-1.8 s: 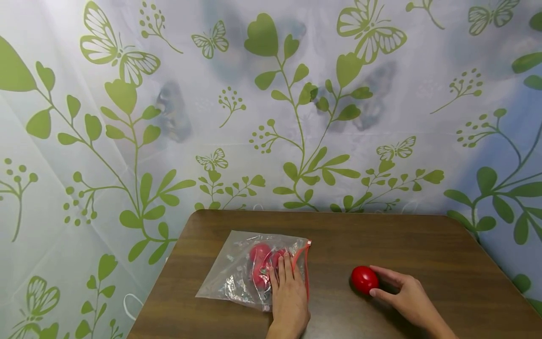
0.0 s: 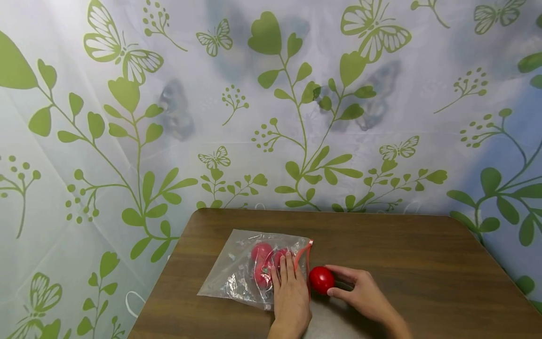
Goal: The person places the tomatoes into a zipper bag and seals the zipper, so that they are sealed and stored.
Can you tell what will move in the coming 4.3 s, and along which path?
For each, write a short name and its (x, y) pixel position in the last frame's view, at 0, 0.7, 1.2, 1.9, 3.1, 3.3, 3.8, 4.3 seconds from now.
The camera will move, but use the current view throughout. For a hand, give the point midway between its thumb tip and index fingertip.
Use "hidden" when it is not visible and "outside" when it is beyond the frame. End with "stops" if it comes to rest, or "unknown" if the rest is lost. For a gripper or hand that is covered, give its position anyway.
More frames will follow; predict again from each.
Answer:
red tomato: (321, 280) (313, 278) (311, 276) (304, 273) hidden hidden hidden hidden
right hand: (330, 280) (321, 279) (317, 277) (309, 275) (301, 275) (298, 274) (295, 273) (307, 266)

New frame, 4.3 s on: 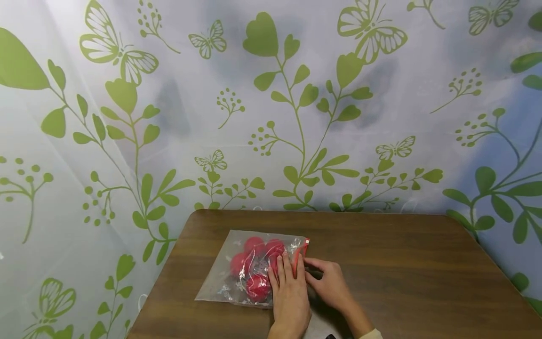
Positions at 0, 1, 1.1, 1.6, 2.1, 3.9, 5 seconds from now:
clear zipper bag with red seal: (256, 269) (257, 263) (257, 263) (260, 264) (263, 266) (278, 289) (282, 291)
red tomato: hidden (277, 264) (277, 264) (277, 264) (277, 264) (295, 278) (298, 278)
left hand: (306, 275) (277, 234) (275, 232) (279, 225) (285, 223) (265, 253) (274, 235)
right hand: (304, 267) (313, 276) (311, 286) (283, 313) (269, 310) (319, 302) (324, 298)

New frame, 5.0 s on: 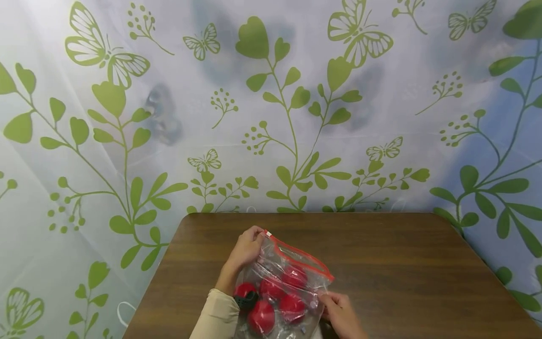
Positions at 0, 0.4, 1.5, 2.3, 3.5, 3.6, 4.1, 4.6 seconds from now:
left hand: (269, 236) (268, 236) (272, 236) (274, 235) (265, 228) (264, 227) (262, 228) (258, 229)
right hand: (320, 297) (335, 278) (283, 236) (274, 234) (295, 249) (298, 251) (318, 264) (335, 272)

